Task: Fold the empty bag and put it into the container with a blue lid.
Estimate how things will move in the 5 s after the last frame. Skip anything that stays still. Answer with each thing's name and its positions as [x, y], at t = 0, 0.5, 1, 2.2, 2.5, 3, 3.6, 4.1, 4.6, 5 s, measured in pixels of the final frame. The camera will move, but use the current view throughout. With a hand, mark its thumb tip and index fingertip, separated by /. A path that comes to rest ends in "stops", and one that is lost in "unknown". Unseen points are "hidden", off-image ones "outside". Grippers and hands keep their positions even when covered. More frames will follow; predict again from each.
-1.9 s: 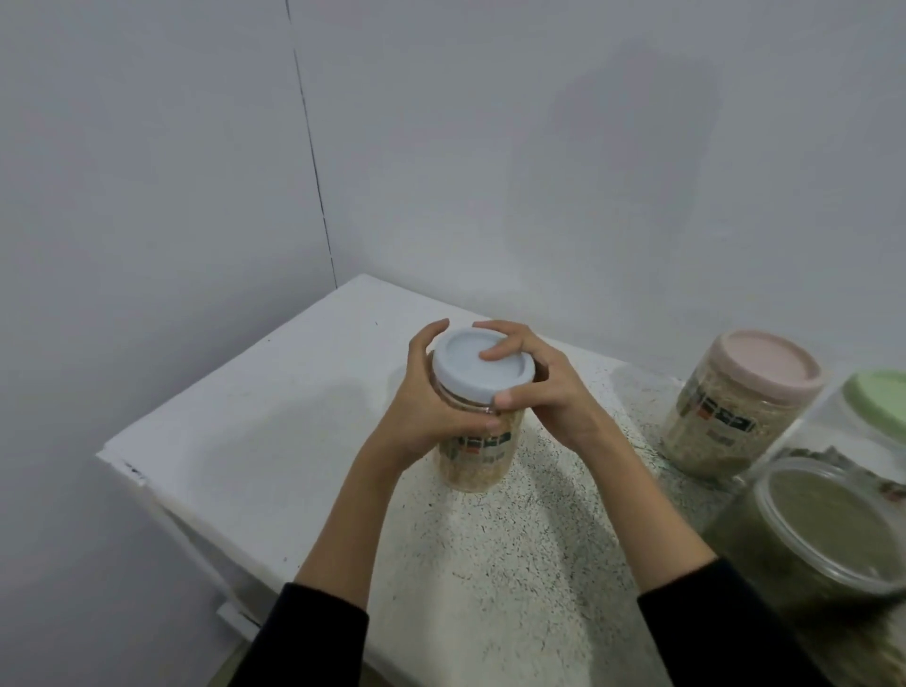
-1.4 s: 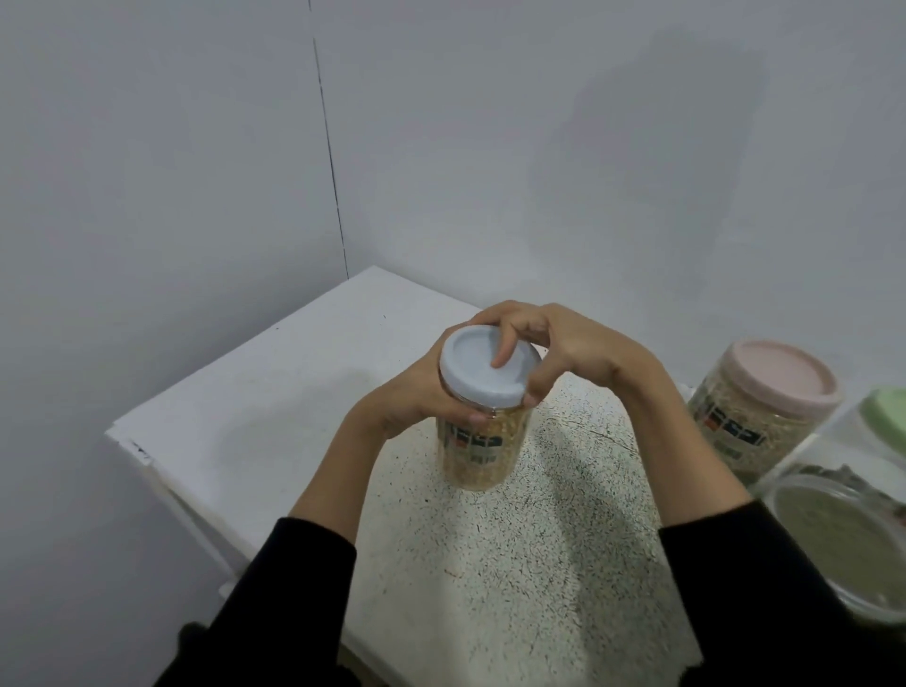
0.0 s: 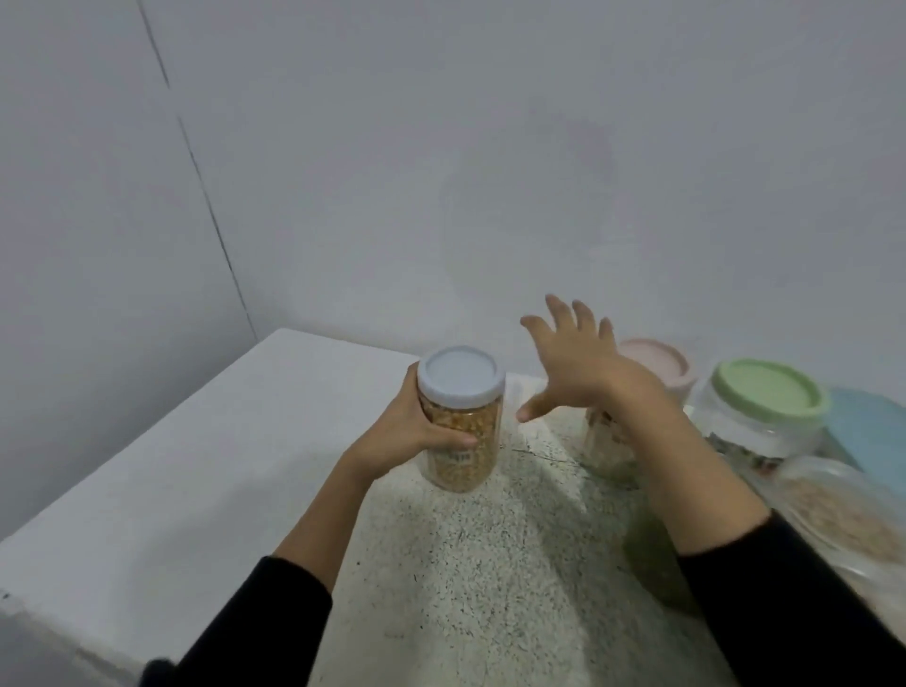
labelled jar of corn kernels: [460, 432] [545, 383] [564, 352] [574, 343] stops
round pale blue jar lid: [460, 375] [556, 329] [571, 300] stops
grain jar with pink lid: [623, 425] [628, 391] [633, 346] [649, 342] stops
jar with green lid: [753, 422] [753, 422] [753, 422] [711, 372] [709, 364] [722, 347] stops
clear tub of green mung beans: [662, 559] [662, 559] [662, 559] [662, 559] [662, 559] [736, 472] [748, 428] [734, 430] stops
clear tub of soybeans: [838, 521] [838, 521] [838, 521] [838, 521] [838, 521] [838, 521] [838, 521] [841, 525] [727, 515] [659, 483]
clear tub of black-eyed peas: [847, 634] [847, 634] [847, 634] [847, 634] [847, 634] [847, 634] [847, 634] [847, 634] [858, 666] [833, 658]
left hand: [479, 446]/[447, 365] [576, 394]/[533, 332] [591, 348]/[533, 297] [622, 400]/[615, 374] [642, 508]/[676, 434] [694, 515]/[682, 423] [750, 460]/[687, 368] [713, 527]/[713, 482] [726, 559]/[701, 444] [660, 519]/[641, 422]
right hand: [514, 414]/[523, 310] [614, 394]/[613, 311] [607, 348]/[630, 283] [693, 351]/[724, 314] [687, 337]/[723, 300] [777, 320]/[806, 306] [783, 370]/[803, 356] [899, 538]/[850, 533] [855, 572]/[793, 554] [822, 581]/[800, 587]

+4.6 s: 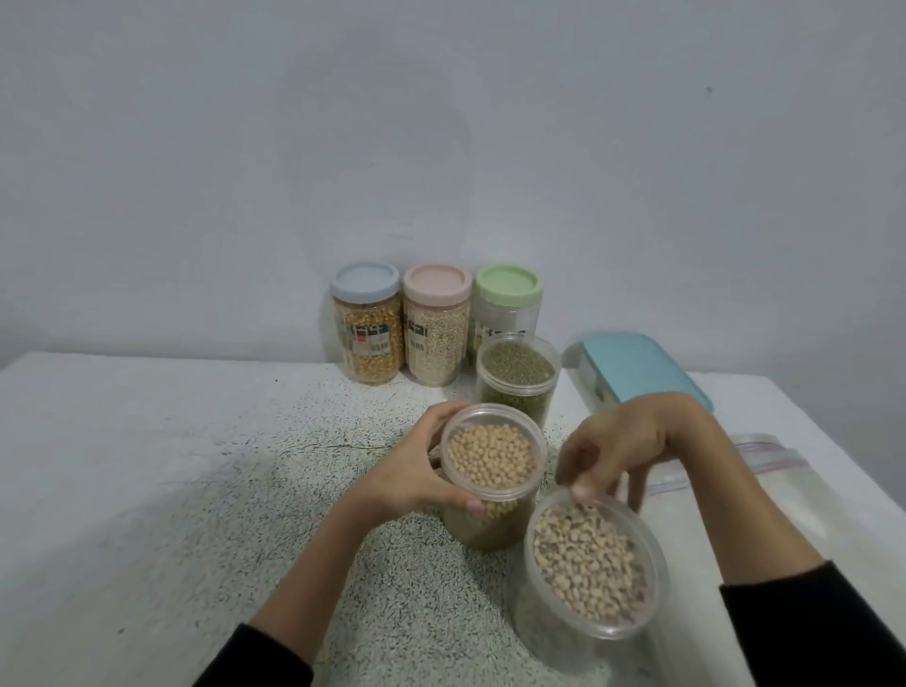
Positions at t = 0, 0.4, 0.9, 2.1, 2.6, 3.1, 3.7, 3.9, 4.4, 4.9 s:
clear tub of soybeans: [490, 476] [435, 459] [371, 417] [357, 386] stops
clear tub of black-eyed peas: [585, 581] [571, 578] [469, 541] [426, 391] [433, 388] stops
clear rectangular plastic container: [612, 392] [612, 392] [612, 392] [612, 392] [612, 392] [656, 411] [688, 307] [581, 310] [250, 460] [219, 550]
rectangular blue container lid: [644, 371] [644, 371] [644, 371] [644, 371] [644, 371] [647, 376] [665, 272] [561, 270] [251, 422] [224, 518]
left hand: [486, 519]/[474, 411] [431, 496]/[422, 400] [409, 497]/[384, 387] [382, 416]/[307, 348] [382, 383]/[345, 329] [635, 393]/[625, 385] [635, 286]/[606, 297] [538, 265]/[486, 265] [215, 410]/[188, 410] [196, 513]/[208, 521]
right hand: [571, 506]/[553, 492] [562, 515]/[550, 523] [468, 477]/[455, 486] [404, 406]/[424, 350] [509, 336]/[521, 310] [697, 392]/[707, 392] [715, 327]/[730, 282] [625, 321]/[633, 271] [202, 537]/[264, 446] [147, 640]/[230, 553]

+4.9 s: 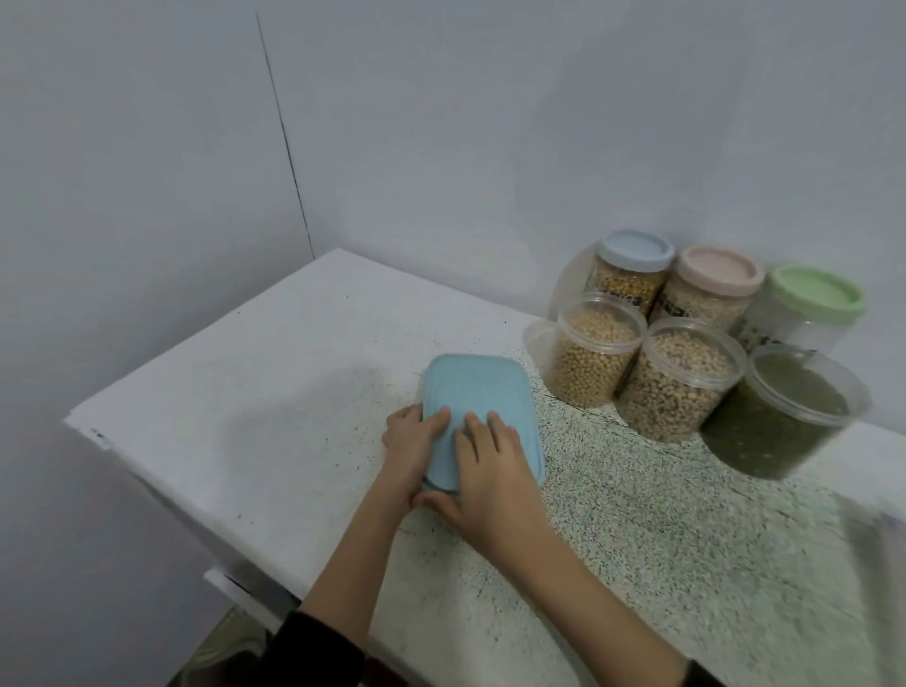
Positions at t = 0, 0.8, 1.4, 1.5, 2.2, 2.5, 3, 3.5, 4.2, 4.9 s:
clear rectangular plastic container: [481, 439] [463, 461] [477, 439] [477, 440] [479, 443] [479, 442] [473, 436] [493, 440] stops
rectangular blue container lid: [481, 416] [479, 389] [558, 340] [584, 320] [375, 354] [387, 406] [407, 384] stops
empty clear zip bag: [892, 595] [892, 595] [892, 595] [892, 595] [892, 595] [892, 595] [892, 595] [892, 595] outside outside
left hand: [458, 404]/[454, 415] [441, 403]/[439, 374] [422, 447]/[438, 371] [426, 447]/[445, 371] [313, 345]/[318, 346] [321, 393]/[338, 385] [336, 393]/[331, 397] [507, 339]/[530, 324] outside/[895, 589] [899, 531]/[880, 510]
right hand: [418, 481]/[466, 447] [458, 375]/[468, 402] [615, 266]/[595, 324] [664, 252]/[635, 310] [516, 363]/[540, 374] [536, 418]/[541, 408] [530, 414]/[545, 412] [724, 419]/[732, 428] outside outside

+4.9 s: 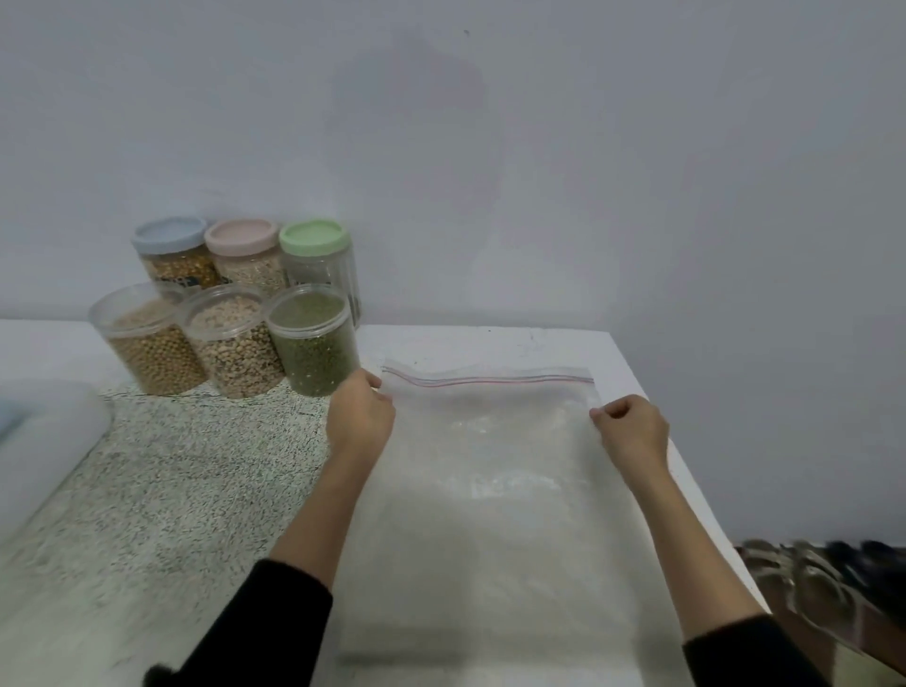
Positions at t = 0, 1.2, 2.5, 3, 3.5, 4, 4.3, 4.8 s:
empty clear zip bag: [495, 510] [494, 513] [504, 464] [495, 465] [464, 518] [450, 477] [450, 471] [464, 445]
left hand: [380, 396]/[376, 385] [391, 440]/[358, 443] [398, 474]/[384, 495] [376, 440]/[371, 468] [449, 493]/[429, 438] [400, 450]/[382, 425] [395, 482]/[429, 479] [423, 435]/[422, 443]
right hand: [598, 408]/[601, 415] [597, 468]/[627, 485] [614, 468]/[630, 504] [615, 455]/[614, 473] [558, 432]/[558, 432] [515, 531]/[469, 496] [493, 541]/[476, 514] [510, 454]/[538, 481]

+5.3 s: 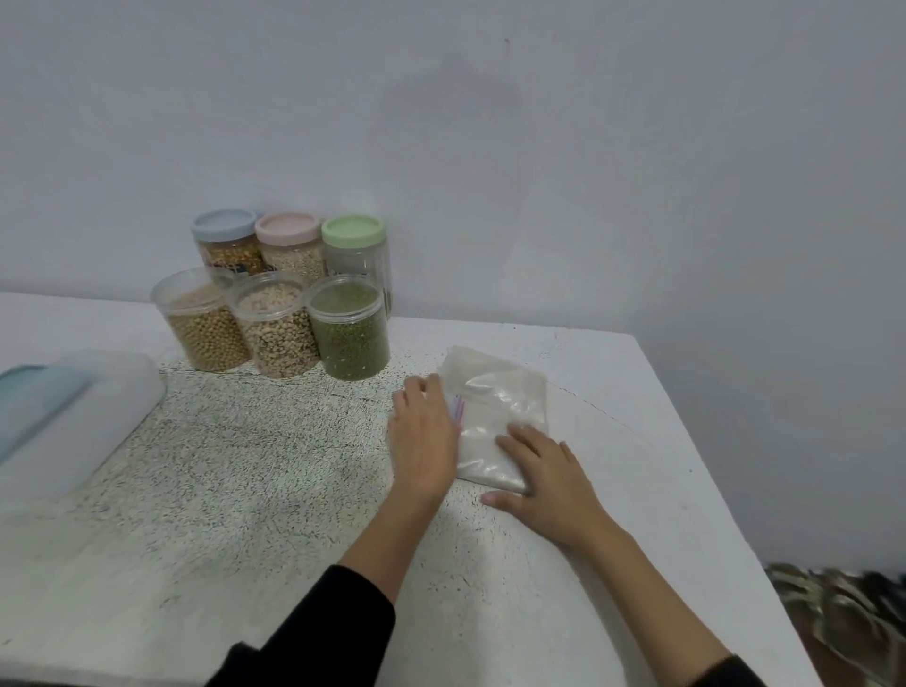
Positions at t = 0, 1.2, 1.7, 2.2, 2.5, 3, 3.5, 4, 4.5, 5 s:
rectangular blue container lid: [34, 404] [34, 404] [34, 404] [34, 404] [34, 404] [34, 404] [47, 429] outside [68, 377] [94, 386]
empty clear zip bag: [491, 418] [488, 501] [283, 478] outside [14, 416] [45, 434] [38, 428] [32, 415] [35, 447] [35, 447]
left hand: [456, 399]/[433, 384] [480, 428]/[435, 430] [311, 417]/[289, 391] outside [41, 350]/[45, 361] [95, 386]/[57, 360] outside outside outside [17, 366]/[13, 350]
right hand: [474, 495]/[497, 426] [497, 485]/[547, 502] [288, 457]/[317, 405] outside/[68, 302] [37, 386]/[91, 353] [6, 463]/[103, 387] [50, 479]/[90, 377] [58, 458]/[73, 363] [96, 379]/[103, 347] [88, 383]/[113, 349]

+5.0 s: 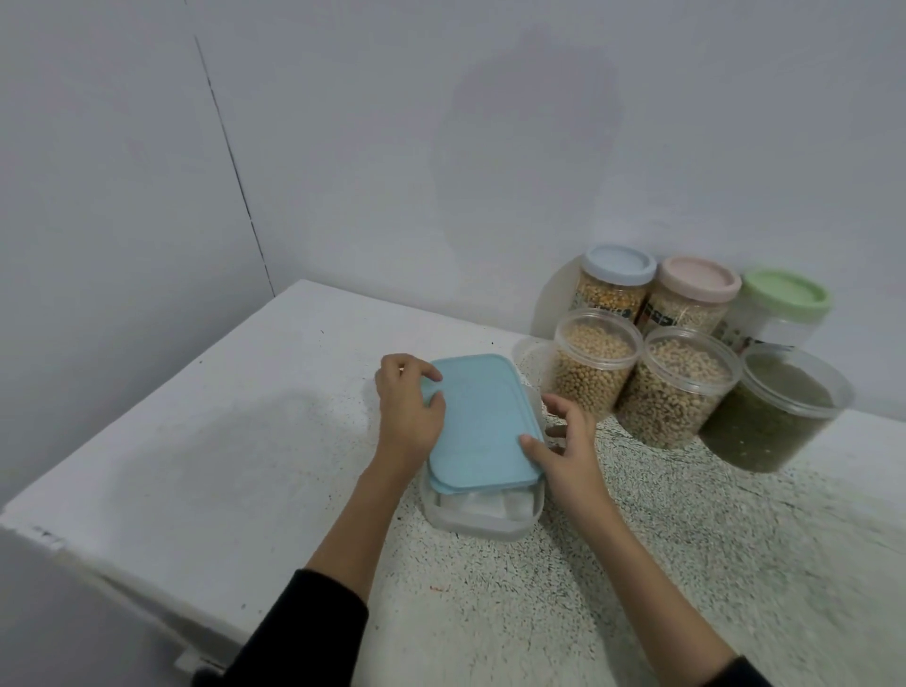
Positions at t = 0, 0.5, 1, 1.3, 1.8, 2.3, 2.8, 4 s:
clear rectangular plastic container: [481, 499] [481, 495] [481, 501] [482, 500] [487, 457] [502, 441] [572, 491] outside
rectangular blue container lid: [480, 422] [485, 447] [486, 454] [486, 452] [490, 425] [502, 410] [571, 454] [903, 477]
left hand: [433, 394]/[441, 380] [448, 385]/[462, 373] [452, 381]/[464, 394] [455, 385]/[463, 386] [458, 339]/[443, 385] [454, 376]/[462, 426] [545, 421]/[536, 456] [870, 487]/[840, 478]
right hand: [516, 433]/[536, 397] [522, 414]/[545, 380] [537, 392]/[535, 396] [536, 389]/[529, 399] [543, 371]/[537, 385] [517, 401]/[533, 416] [597, 446]/[616, 453] outside

